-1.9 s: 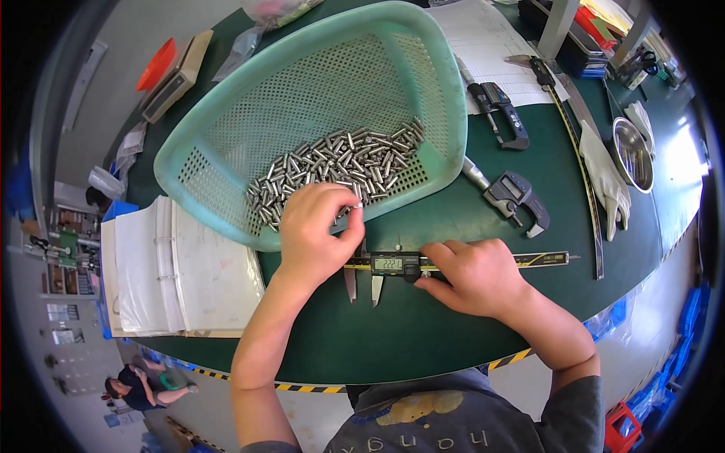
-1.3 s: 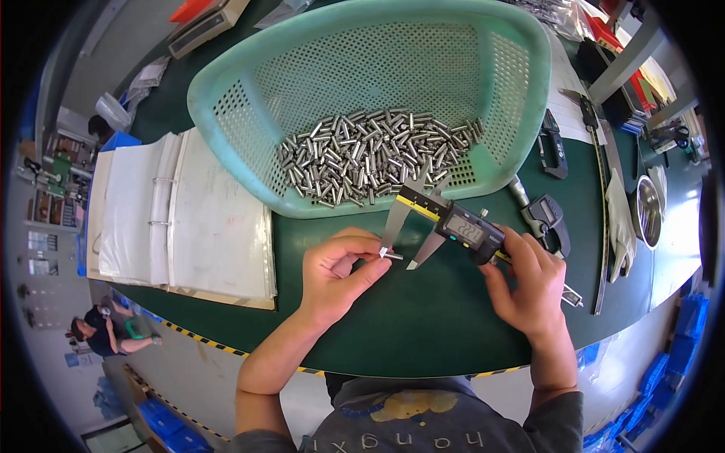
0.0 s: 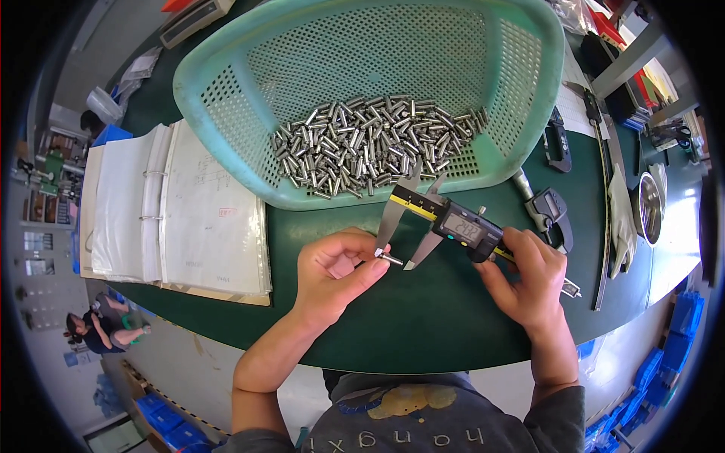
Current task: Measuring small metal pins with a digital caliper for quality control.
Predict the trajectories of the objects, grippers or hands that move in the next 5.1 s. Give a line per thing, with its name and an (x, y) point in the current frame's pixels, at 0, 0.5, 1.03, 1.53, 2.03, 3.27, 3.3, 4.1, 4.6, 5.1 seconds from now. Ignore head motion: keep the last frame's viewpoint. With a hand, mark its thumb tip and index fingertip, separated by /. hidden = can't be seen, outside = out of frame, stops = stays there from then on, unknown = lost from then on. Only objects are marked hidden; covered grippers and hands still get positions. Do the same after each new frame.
digital caliper with yellow and black scale: (483, 238) (483, 240) (475, 239) (479, 239) (479, 238) (485, 227) (486, 227) (455, 263) (466, 253) (488, 232)
small metal pin: (391, 259) (393, 263) (389, 264) (391, 268) (391, 266) (376, 252) (370, 242) hidden hidden hidden
left hand: (381, 269)/(380, 247) (384, 277)/(383, 252) (382, 274)/(380, 253) (381, 276)/(381, 259) (382, 276)/(383, 256) (371, 257)/(364, 245) (362, 244)/(356, 234) (422, 163)/(425, 143) (405, 181)/(404, 174) (393, 264)/(384, 241)
right hand: (477, 261)/(501, 238) (476, 263)/(503, 244) (471, 264)/(497, 241) (475, 265)/(500, 241) (474, 262)/(497, 237) (474, 257)/(497, 235) (477, 255)/(499, 232) (461, 285)/(485, 262) (474, 276)/(495, 252) (484, 257)/(505, 230)

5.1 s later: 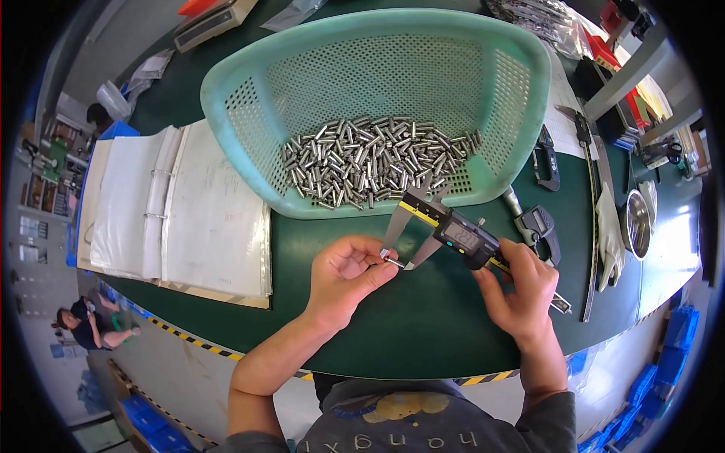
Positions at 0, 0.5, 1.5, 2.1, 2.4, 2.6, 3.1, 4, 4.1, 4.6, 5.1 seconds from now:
digital caliper with yellow and black scale: (480, 246) (482, 247) (474, 250) (447, 267) (444, 288) (439, 284) (507, 236) (491, 245) (497, 239) (485, 250) (481, 252)
small metal pin: hidden hidden hidden hidden hidden hidden (345, 271) (375, 272) (379, 272) (396, 272) (395, 274)
left hand: (391, 273)/(383, 251) (390, 272)/(384, 252) (387, 277)/(384, 265) (350, 137)/(351, 120) (404, 203)/(416, 193) (406, 196)/(414, 188) (361, 225)/(366, 210) (379, 246)/(387, 242) (389, 252)/(395, 249) (391, 280)/(387, 267) (391, 283)/(391, 267)
right hand: (476, 269)/(496, 244) (475, 271)/(497, 250) (469, 273)/(492, 252) (459, 286)/(473, 255) (448, 305)/(470, 257) (446, 303)/(468, 260) (491, 258)/(521, 222) (484, 266)/(500, 236) (488, 260)/(506, 231) (476, 270)/(495, 238) (474, 274)/(490, 241)

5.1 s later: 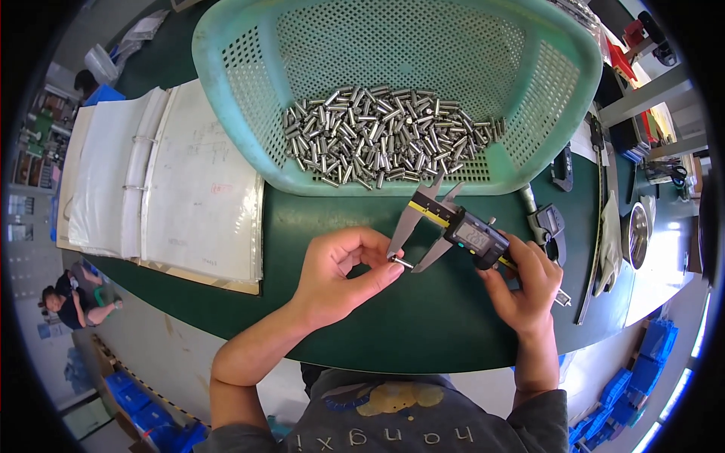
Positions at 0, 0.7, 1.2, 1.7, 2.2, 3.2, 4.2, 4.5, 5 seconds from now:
digital caliper with yellow and black scale: (491, 245) (488, 249) (476, 249) (478, 240) (457, 262) (489, 239) (485, 240) (476, 244) (479, 242)
small metal pin: (402, 263) (401, 268) (393, 267) (365, 180) hidden hidden hidden hidden hidden
left hand: (397, 271)/(397, 253) (393, 276)/(392, 258) (384, 280)/(380, 255) (356, 187)/(346, 180) (405, 177)/(417, 168) (389, 263)/(384, 242) (388, 266)/(386, 240) (389, 275)/(391, 250) (387, 272)/(385, 252)
right hand: (481, 266)/(501, 234) (476, 269)/(503, 251) (471, 271)/(500, 253) (479, 261)/(501, 243) (461, 285)/(488, 259) (483, 261)/(506, 236) (472, 267)/(502, 249) (465, 271)/(498, 251) (471, 266)/(500, 248)

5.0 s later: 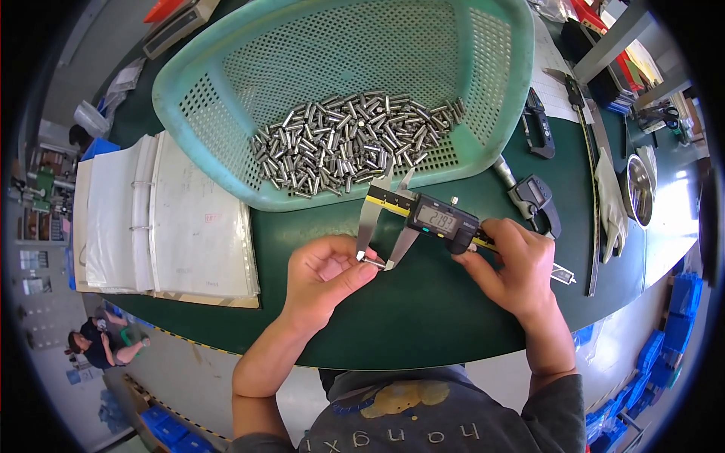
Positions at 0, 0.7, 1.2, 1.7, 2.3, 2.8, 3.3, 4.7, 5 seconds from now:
digital caliper with yellow and black scale: (460, 229) (456, 227) (437, 265) (425, 261) (470, 224) (473, 225) (467, 232) (479, 205) (475, 207)
small metal pin: hidden hidden hidden hidden (378, 250) (381, 254) (380, 260) (376, 225) (374, 229)
left hand: (369, 272)/(365, 253) (360, 267)/(353, 253) (337, 135)/(340, 116) (390, 158)/(396, 148) (370, 257)/(362, 238) (372, 262)/(367, 243) (380, 276)/(370, 244) (371, 235)/(377, 219) (370, 238)/(374, 223)
right hand: (456, 254)/(483, 231) (452, 257)/(474, 227) (444, 289)/(463, 243) (438, 282)/(456, 243) (466, 250)/(482, 207) (467, 251)/(489, 225) (461, 262)/(493, 236) (473, 227)/(489, 193) (472, 226)/(486, 193)

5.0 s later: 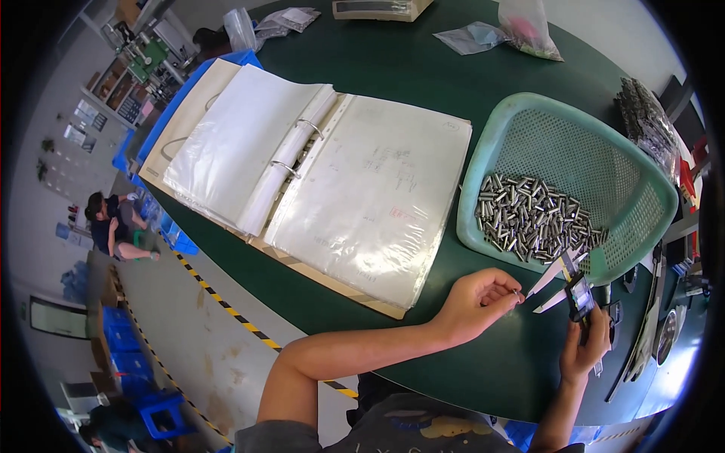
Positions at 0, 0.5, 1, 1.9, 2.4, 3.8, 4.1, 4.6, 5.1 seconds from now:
digital caliper with yellow and black scale: (583, 307) (576, 310) (578, 311) (577, 307) (569, 312) (558, 310) (561, 311) (557, 307) (566, 310)
small metal pin: (518, 293) (516, 293) (515, 297) (510, 308) (508, 310) (497, 311) (499, 311) (497, 306) (510, 310)
left hand: (514, 299)/(517, 288) (513, 300)/(515, 289) (512, 301)/(515, 290) (504, 315)/(511, 300) (499, 316)/(506, 300) (489, 316)/(494, 303) (491, 317)/(496, 304) (492, 311)/(496, 297) (502, 316)/(506, 304)
right hand: (576, 319)/(593, 300) (567, 323)/(585, 300) (569, 322)/(586, 299) (567, 320)/(584, 297) (558, 324)/(579, 309) (548, 325)/(573, 314) (550, 325)/(574, 309) (550, 323)/(570, 303) (559, 323)/(575, 303)

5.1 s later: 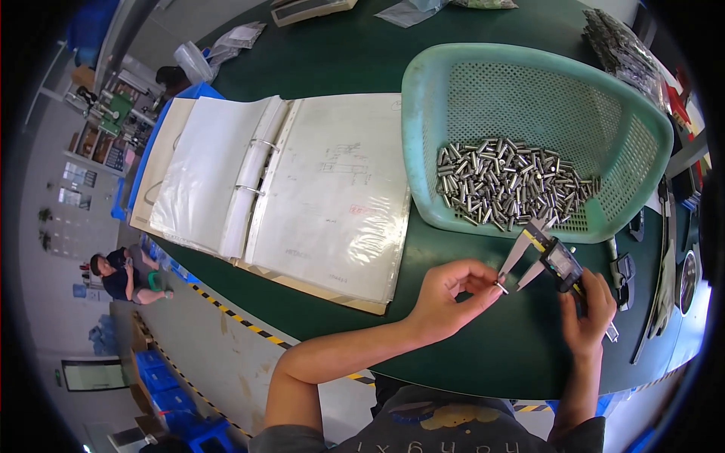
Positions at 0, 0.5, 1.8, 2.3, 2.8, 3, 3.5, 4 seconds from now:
digital caliper with yellow and black scale: (570, 275) (561, 293) (536, 325) (536, 325) (532, 323) (531, 319) (542, 317) (551, 314)
small metal pin: (502, 288) (494, 262) (490, 282) (489, 282) (484, 281) (487, 274) (498, 277) (508, 275)
left hand: (494, 295)/(498, 282) (479, 265)/(488, 254) (466, 275)/(496, 271) (465, 276)/(496, 270) (460, 273)/(492, 269) (460, 269)/(492, 265) (478, 270)/(503, 267) (492, 271)/(515, 266)
right hand: (564, 291)/(579, 267) (550, 308)/(571, 286) (517, 342)/(564, 324) (518, 338)/(562, 323) (518, 337)/(554, 318) (517, 335)/(555, 316) (518, 335)/(556, 313) (525, 333)/(562, 311)

